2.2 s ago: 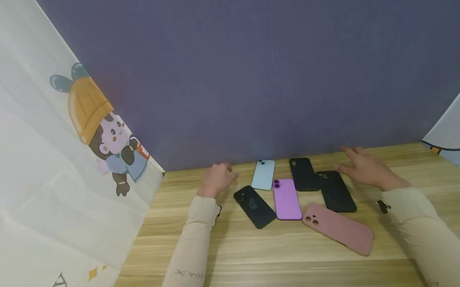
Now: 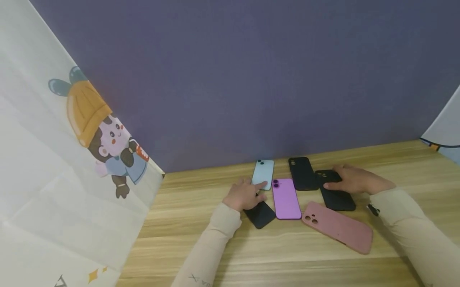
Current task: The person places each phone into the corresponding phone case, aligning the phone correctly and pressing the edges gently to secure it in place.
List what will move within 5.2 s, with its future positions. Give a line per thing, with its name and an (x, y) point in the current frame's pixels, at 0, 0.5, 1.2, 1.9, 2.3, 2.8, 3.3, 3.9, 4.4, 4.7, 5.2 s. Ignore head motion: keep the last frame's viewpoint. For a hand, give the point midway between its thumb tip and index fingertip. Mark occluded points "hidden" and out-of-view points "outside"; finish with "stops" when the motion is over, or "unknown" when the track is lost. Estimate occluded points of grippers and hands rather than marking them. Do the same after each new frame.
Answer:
left hand: (269, 190) (270, 191) (269, 190) (270, 183) (268, 184) (268, 181) stops

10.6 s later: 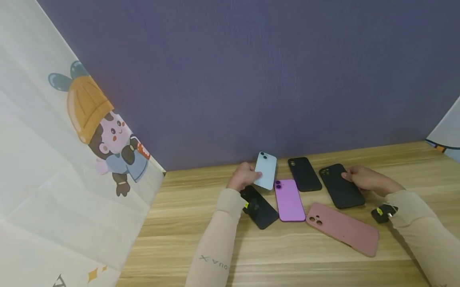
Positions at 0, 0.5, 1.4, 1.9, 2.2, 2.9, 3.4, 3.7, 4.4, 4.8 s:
black phone case: (342, 187) (341, 186) (338, 181) (334, 180) (332, 180) (329, 178) (328, 176) (328, 176) (328, 174) (327, 172)
right hand: (347, 176) (347, 173) (345, 168) (341, 170) (340, 171) (336, 169) (336, 169) (337, 169) (335, 165) (335, 164)

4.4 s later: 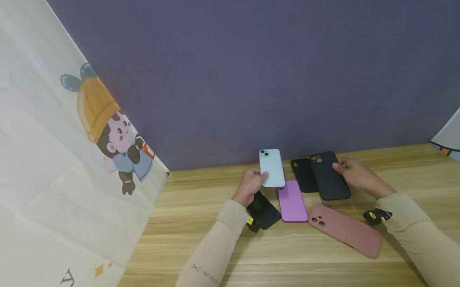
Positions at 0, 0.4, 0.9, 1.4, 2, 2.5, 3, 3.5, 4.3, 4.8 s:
black phone case: (330, 175) (329, 173) (326, 173) (325, 173) (324, 173) (324, 172) (322, 173) (322, 174) stops
right hand: (338, 166) (338, 165) (335, 164) (334, 164) (332, 164) (332, 164) (330, 164) (330, 164) stops

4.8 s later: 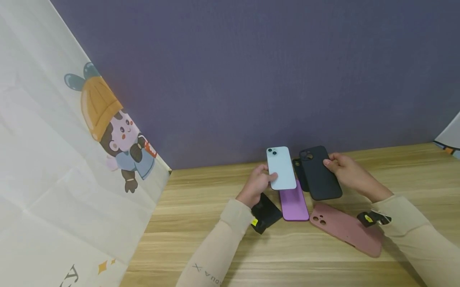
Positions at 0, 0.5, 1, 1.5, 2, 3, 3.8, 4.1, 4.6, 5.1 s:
light blue phone: (281, 167) (283, 169) (284, 169) (285, 171) (286, 171) (289, 174) (290, 174) stops
left hand: (279, 174) (281, 175) (282, 175) (283, 178) (284, 179) (287, 180) (288, 182) stops

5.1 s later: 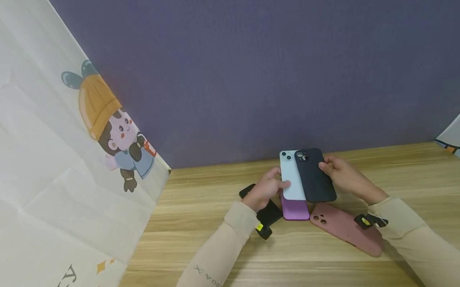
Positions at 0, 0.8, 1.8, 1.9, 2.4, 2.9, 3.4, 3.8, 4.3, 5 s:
black phone case: (315, 175) (314, 176) (312, 175) (312, 175) (311, 177) (311, 178) (310, 178) (309, 178) stops
right hand: (324, 166) (323, 167) (321, 169) (321, 169) (319, 170) (318, 170) stops

